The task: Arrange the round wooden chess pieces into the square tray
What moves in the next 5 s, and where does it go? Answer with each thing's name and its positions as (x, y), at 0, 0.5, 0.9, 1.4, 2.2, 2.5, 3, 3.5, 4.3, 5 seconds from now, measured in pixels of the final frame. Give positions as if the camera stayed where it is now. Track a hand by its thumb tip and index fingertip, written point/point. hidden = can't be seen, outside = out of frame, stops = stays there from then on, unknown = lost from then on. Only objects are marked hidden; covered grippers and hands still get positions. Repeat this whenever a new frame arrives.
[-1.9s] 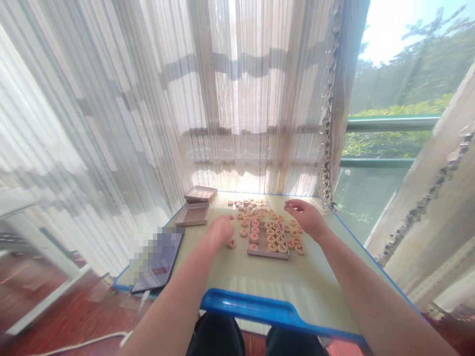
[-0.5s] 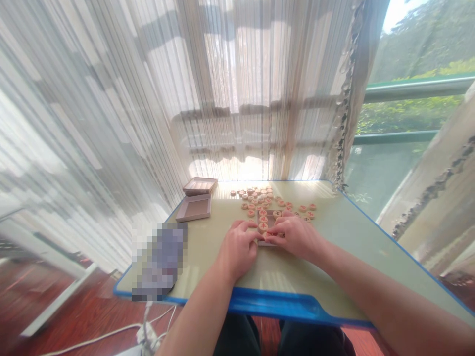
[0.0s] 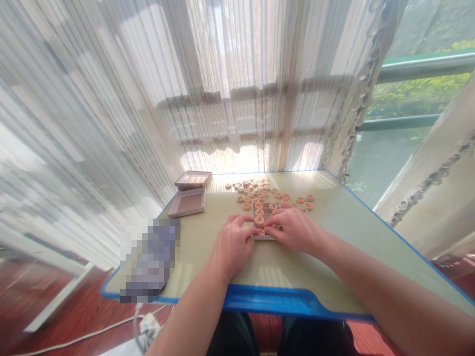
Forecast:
left hand: (246, 234)/(260, 234) (248, 231)/(260, 231) (249, 230)/(259, 230) (248, 230)/(258, 231) (242, 229)/(257, 229) (240, 229)/(255, 229) (233, 226)/(246, 219) (225, 217)/(231, 213) (229, 203)/(232, 214) (249, 198)/(248, 197)
right hand: (267, 226)/(265, 231) (267, 225)/(267, 228) (266, 226)/(270, 231) (259, 221)/(265, 226) (263, 226)/(264, 233) (260, 226)/(264, 234) (274, 207)/(271, 209) (289, 193)/(289, 188) (287, 193)/(289, 188) (287, 194)/(286, 190)

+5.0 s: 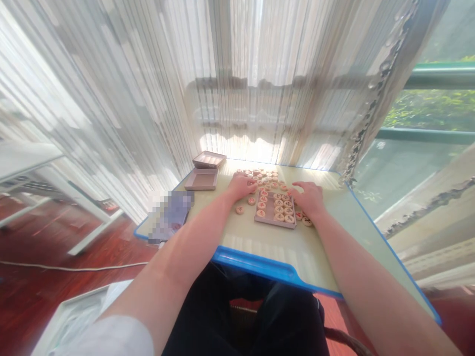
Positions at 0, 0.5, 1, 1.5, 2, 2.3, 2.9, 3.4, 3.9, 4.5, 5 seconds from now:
round wooden chess piece with red character: hidden (266, 177) (272, 178) (274, 180) (271, 203) (272, 201) stops
left hand: (257, 186)/(256, 185) (266, 177)/(266, 174) (271, 181)/(274, 179) (275, 181)/(278, 180) (263, 183)/(262, 189) (262, 185)/(261, 190) stops
right hand: (292, 189)/(293, 186) (288, 189)/(287, 184) (276, 185)/(274, 179) (275, 187)/(272, 182) (271, 200)/(272, 202) (270, 200)/(273, 202) (269, 199)/(272, 200) (270, 197)/(273, 199) (277, 196)/(279, 198) (280, 196)/(280, 197) (283, 195)/(280, 195)

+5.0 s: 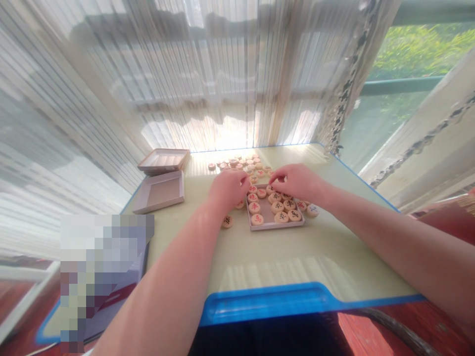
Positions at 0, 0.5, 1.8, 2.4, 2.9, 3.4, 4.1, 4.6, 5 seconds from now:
round wooden chess piece with red character: hidden hidden hidden hidden hidden hidden (282, 173) (267, 171) (266, 173)
left hand: (247, 179)/(245, 188) (247, 179)/(244, 189) (246, 178)/(243, 187) (233, 168)/(232, 168) (239, 176)/(243, 179) (240, 178)/(237, 175) (239, 178)/(235, 178) (269, 173)/(261, 167) (274, 168)/(270, 167)
right hand: (275, 184)/(271, 185) (261, 191)/(263, 196) (269, 188)/(271, 188) (289, 163)/(286, 163) (287, 161)/(285, 164) (283, 168)/(281, 168) (281, 169)/(280, 170) (279, 173)/(274, 165) (274, 182)/(267, 166)

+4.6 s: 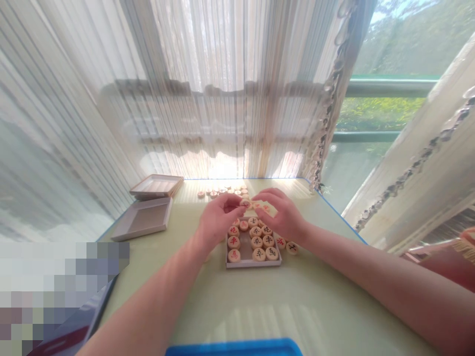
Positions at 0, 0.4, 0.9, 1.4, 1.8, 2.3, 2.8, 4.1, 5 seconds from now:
round wooden chess piece with red character: (248, 205) (246, 207) (247, 211) (242, 219) stops
left hand: (247, 207)/(242, 200) (249, 204)/(249, 201) (245, 210)/(242, 211) (241, 212)/(238, 218) (242, 215)/(243, 217) (241, 218)/(244, 221) (232, 215)/(237, 216) (224, 212)/(233, 217) (221, 208)/(221, 204)
right hand: (257, 208)/(253, 200) (251, 216)/(244, 201) (253, 213)/(249, 207) (249, 223)/(242, 222) (249, 222)/(243, 227) (249, 222)/(244, 227) (249, 222)/(246, 226) (257, 209)/(250, 200) (266, 198)/(266, 200)

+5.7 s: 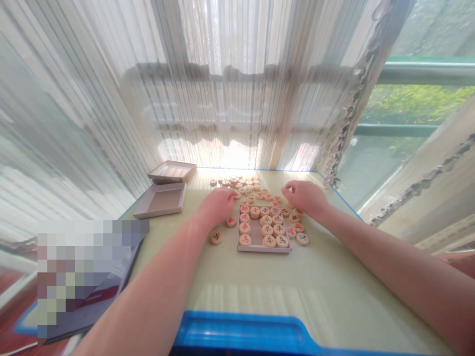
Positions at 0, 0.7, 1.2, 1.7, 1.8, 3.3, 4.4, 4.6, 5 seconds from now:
left hand: (230, 195)/(238, 196) (221, 200)/(234, 193) (214, 198)/(222, 188) (216, 195)/(225, 186) (219, 196)/(227, 188) (234, 198)/(232, 198) (235, 195)/(231, 195) (232, 188)/(229, 184) (237, 191)/(235, 190)
right hand: (285, 188)/(286, 192) (292, 182)/(292, 190) (288, 183)/(291, 189) (287, 183)/(291, 189) (287, 183)/(290, 189) (298, 171)/(296, 186) (303, 172)/(300, 177) (303, 180)/(297, 177) (313, 245)/(302, 239)

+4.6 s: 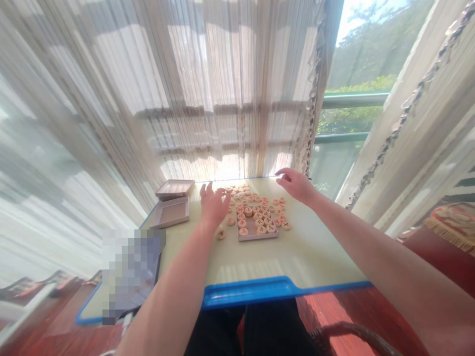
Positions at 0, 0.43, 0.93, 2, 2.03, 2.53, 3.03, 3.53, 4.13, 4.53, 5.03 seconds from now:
round wooden chess piece with dark character: (286, 225) (286, 225) (284, 226) (258, 224) (257, 224) (251, 222) (250, 223) (250, 225) (251, 222) stops
left hand: (228, 196)/(225, 193) (232, 198)/(231, 197) (234, 200)/(233, 199) (238, 204)/(237, 201) (237, 204)/(237, 202) (242, 201)/(237, 210) (243, 202)/(237, 211) (243, 202)/(237, 212) stops
right hand: (280, 182)/(276, 181) (294, 229)/(286, 227) (284, 232)/(285, 227) (267, 235)/(263, 231) (265, 232)/(261, 228) (256, 226)/(254, 221) (251, 228)/(255, 223) (253, 227)/(256, 224) (254, 221)/(257, 222) (252, 219)/(255, 220) (251, 219)/(253, 219)

